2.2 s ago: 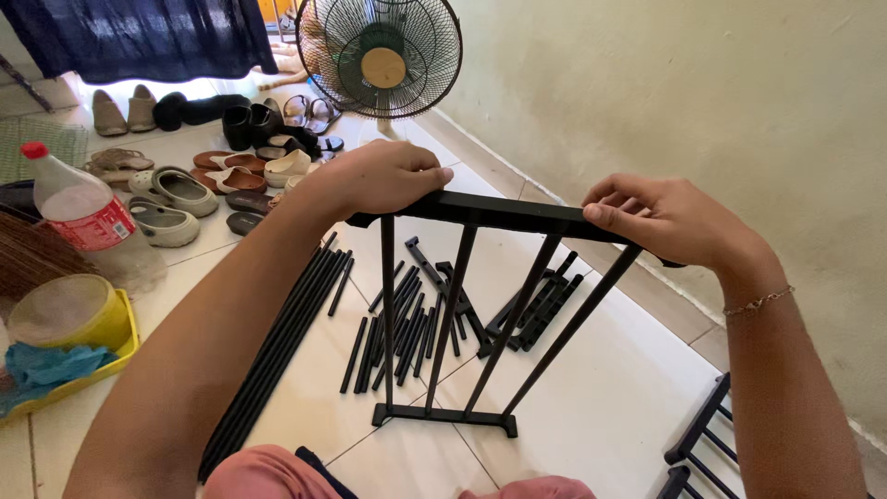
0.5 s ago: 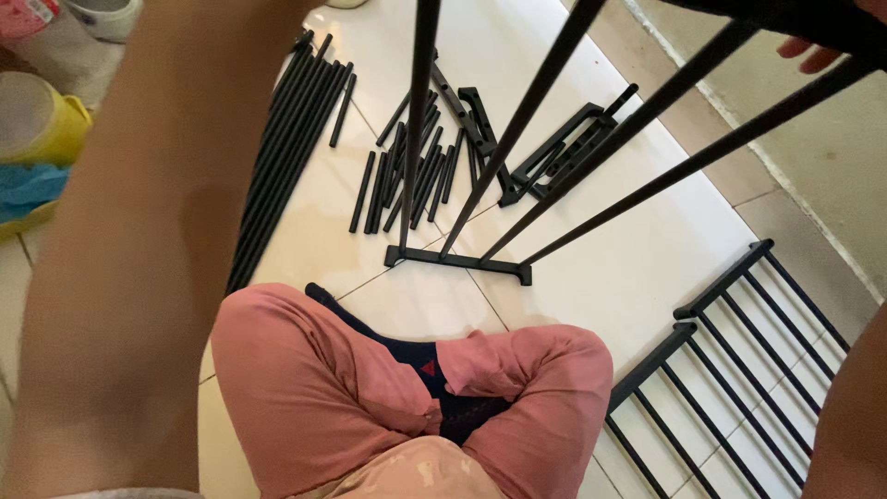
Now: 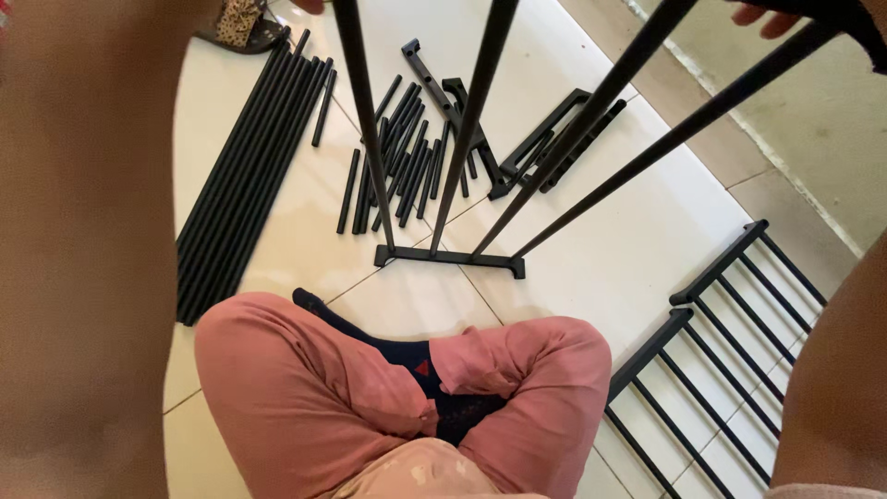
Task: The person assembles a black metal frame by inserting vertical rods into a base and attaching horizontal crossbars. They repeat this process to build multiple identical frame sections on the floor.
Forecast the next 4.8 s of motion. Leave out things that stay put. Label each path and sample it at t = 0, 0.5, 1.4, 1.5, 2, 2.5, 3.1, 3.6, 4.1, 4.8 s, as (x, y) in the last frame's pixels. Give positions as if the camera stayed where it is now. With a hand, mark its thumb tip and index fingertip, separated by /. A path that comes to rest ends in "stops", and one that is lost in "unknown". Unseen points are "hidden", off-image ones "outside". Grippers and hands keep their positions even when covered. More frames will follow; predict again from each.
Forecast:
black four-rod frame section: hidden (508, 137) (536, 164) (532, 165) (534, 161) (528, 168) (616, 209) (780, 359) (701, 356) (673, 245)

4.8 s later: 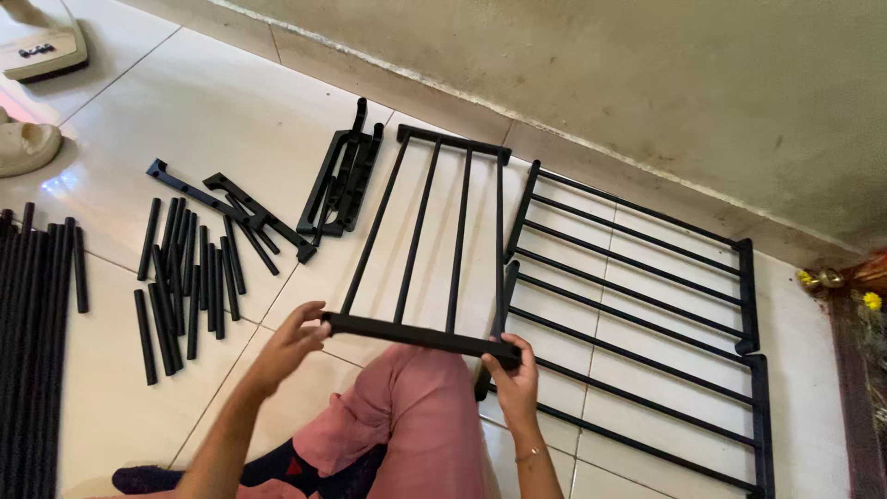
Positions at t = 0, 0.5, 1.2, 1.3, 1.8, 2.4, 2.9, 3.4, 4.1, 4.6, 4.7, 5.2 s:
black four-rod frame section: (432, 236) (408, 229) (429, 235) (431, 234) (434, 241) (431, 230) (438, 233) stops
black plastic crossbar with holes: (205, 197) (205, 197) (205, 197) (205, 197) (205, 197) (205, 197) (205, 197) (205, 197) (205, 197) (207, 197) (208, 206) (260, 331)
left hand: (329, 327)/(324, 304) (316, 312)/(291, 287) (338, 305)/(317, 280) (338, 307)/(318, 282) (335, 326)/(323, 317) (334, 319)/(328, 305) (327, 334)/(314, 309) (166, 344)/(154, 333) (189, 353)/(176, 344) (205, 353)/(195, 342) (206, 347)/(199, 339) (278, 385)/(273, 365)
right hand: (486, 358)/(502, 338) (431, 344)/(457, 330) (451, 350)/(475, 340) (450, 352)/(474, 343) (450, 371)/(464, 331) (439, 358)/(463, 324) (446, 353)/(464, 315) (486, 266)/(496, 245) (293, 262)/(290, 244) (268, 238)/(272, 221) (264, 267)/(274, 251) (225, 413)/(248, 405)

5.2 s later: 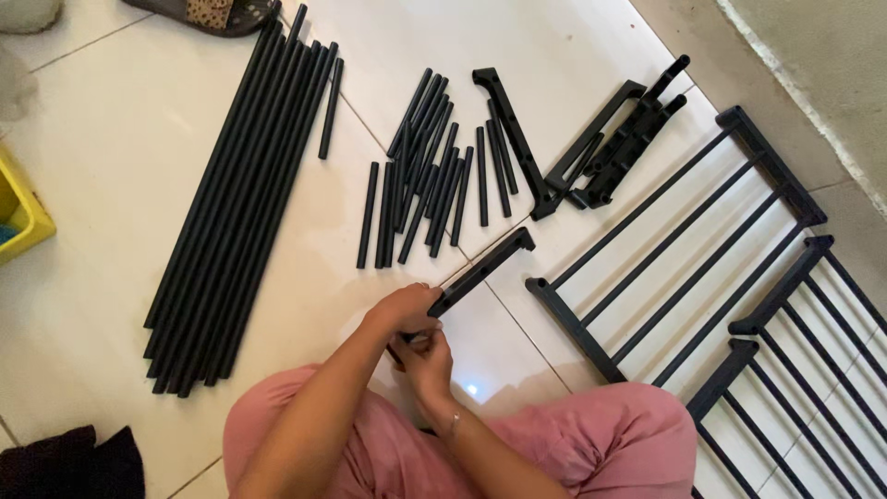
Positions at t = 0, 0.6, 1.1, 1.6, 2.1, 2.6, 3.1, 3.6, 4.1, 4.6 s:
black plastic crossbar with holes: (468, 281) (447, 275) stops
bunch of short black rods: (420, 173) (420, 173) (418, 163) (421, 142) (415, 154) stops
long black rod: hidden hidden hidden hidden (300, 215) (299, 218) (357, 110) (504, 137) (499, 137) (481, 143)
left hand: (438, 328)/(435, 300) (374, 264)/(357, 241) (372, 243)/(358, 222) (365, 230)/(357, 215) (310, 198)/(281, 184) (282, 190)/(251, 181) (309, 188)/(292, 179) (430, 268)/(438, 245) (418, 282)/(423, 273) (404, 286)/(415, 285)
right hand: (393, 335)/(409, 335) (396, 270)/(432, 231) (367, 236)/(368, 197) (374, 187)/(387, 153) (295, 238)/(297, 232) (292, 233)/(299, 221) (327, 157)/(339, 141) (450, 198)/(461, 157) (431, 226)/(440, 182) (410, 242)/(416, 201)

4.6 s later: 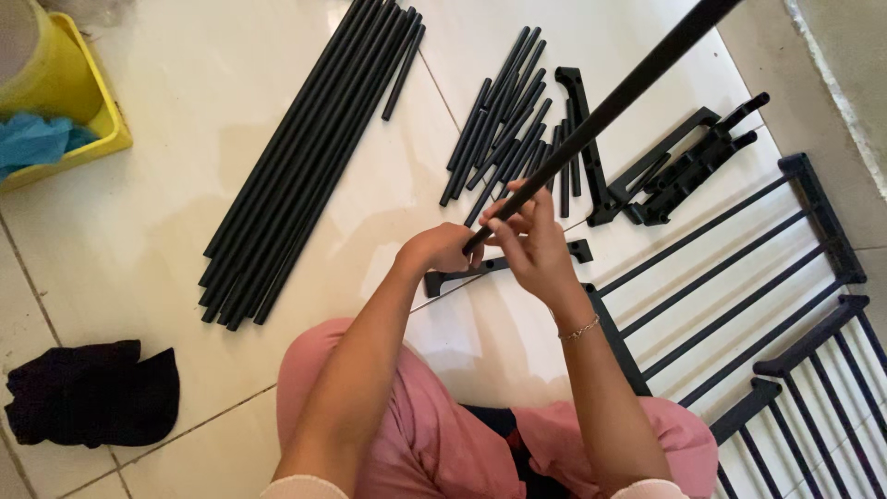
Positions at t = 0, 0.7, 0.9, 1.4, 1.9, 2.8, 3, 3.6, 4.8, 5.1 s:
black plastic crossbar with holes: (507, 263) (512, 263) (502, 259) (488, 250) (472, 240) (486, 248) stops
long black rod: (582, 136) (615, 138) (610, 107) (561, 64) (561, 112) (495, 102) (511, 92) (479, 96) (495, 93) (493, 97)
long black rod: hidden hidden hidden hidden (343, 169) (413, 166) (403, 187) (603, 377) (689, 142) (690, 173)
left hand: (460, 264)/(471, 266) (461, 273)/(462, 263) (449, 249)/(466, 226) (442, 209)/(444, 196) (448, 207)/(450, 195) (443, 213)/(441, 197) (447, 215)/(443, 202) (442, 217)/(442, 205) stops
right hand: (495, 222)/(512, 182) (473, 266)/(474, 245) (451, 246)/(455, 223) (445, 252)/(451, 251) (296, 249)/(308, 232) (387, 272)/(403, 237) (418, 277)/(415, 247) (725, 366)/(726, 369) (478, 209)/(482, 226) (470, 219)/(476, 234)

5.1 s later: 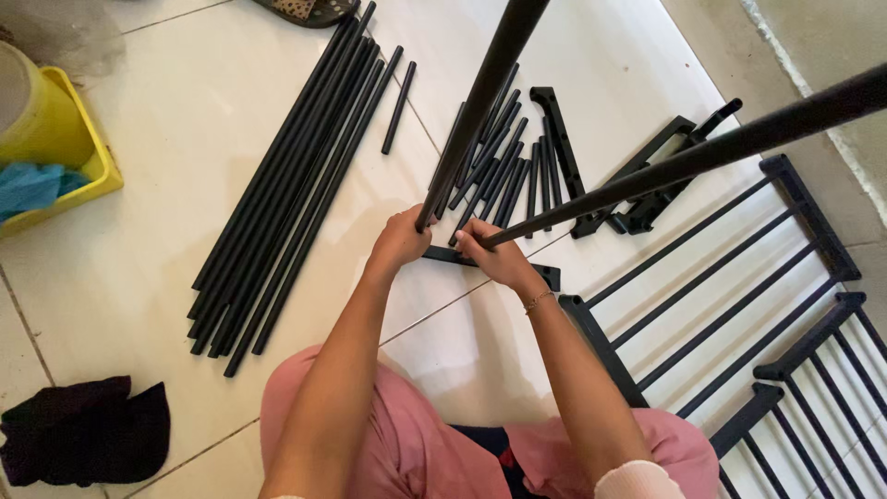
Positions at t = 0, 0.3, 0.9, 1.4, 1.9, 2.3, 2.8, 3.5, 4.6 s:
black plastic crossbar with holes: (481, 261) (481, 261) (487, 261) (467, 257) (464, 251) (466, 253) (488, 261) (503, 267) (503, 266)
long black rod: (471, 118) (473, 119) (489, 116) (542, 101) (541, 119) (537, 111) (490, 130) (443, 121) (445, 113)
long black rod: (658, 175) (637, 129) (624, 160) (592, 176) (565, 189) (570, 181) (605, 155) (556, 150) (557, 139)
long black rod: (330, 197) (330, 197) (330, 197) (330, 197) (339, 179) (381, 167) (404, 219) (564, 330) (653, 391)
left hand: (425, 230)/(431, 219) (424, 230)/(431, 218) (459, 189)/(451, 210) (464, 193)/(462, 199) (472, 187)/(459, 202) (466, 190)/(455, 202) (466, 188)/(461, 204) (464, 191)/(449, 213) (466, 204)/(456, 224)
right hand: (457, 232)/(464, 247) (455, 229)/(463, 245) (454, 234)/(457, 251) (446, 275)/(465, 269) (292, 283)/(290, 265) (361, 283)/(371, 261) (433, 352)/(438, 321) (668, 333)/(684, 340) (606, 250)/(604, 246)

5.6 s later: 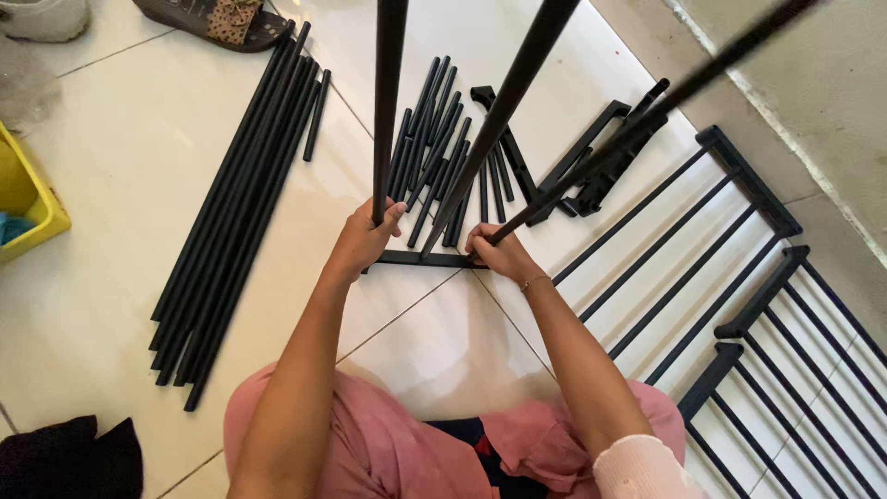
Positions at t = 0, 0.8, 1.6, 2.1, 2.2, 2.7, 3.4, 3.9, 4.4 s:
long black rod: (385, 118) (413, 100) (501, 111) (494, 110) (494, 104) (464, 111) (362, 109) (355, 95) (359, 92)
long black rod: (489, 132) (517, 117) (537, 170) (530, 167) (530, 164) (545, 134) (465, 131) (457, 119) (463, 118)
long black rod: (624, 134) (641, 123) (568, 205) (562, 203) (562, 200) (589, 179) (573, 148) (563, 143) (575, 137)
long black rod: hidden hidden (262, 218) (312, 221) (313, 210) (286, 222) (542, 302) (816, 323) (746, 242)
left hand: (402, 203)/(399, 216) (406, 206)/(399, 220) (426, 209)/(412, 221) (426, 209)/(412, 216) (424, 208)/(412, 216) (416, 207)/(410, 215) (407, 208)/(397, 225) stops
right hand: (475, 240)/(469, 249) (463, 250)/(482, 238) (248, 295)/(227, 273) (291, 274)/(299, 264) (298, 253)/(304, 240) (334, 277)/(335, 255) (591, 298)/(602, 293) (708, 295)/(704, 292) (603, 241)/(599, 239)

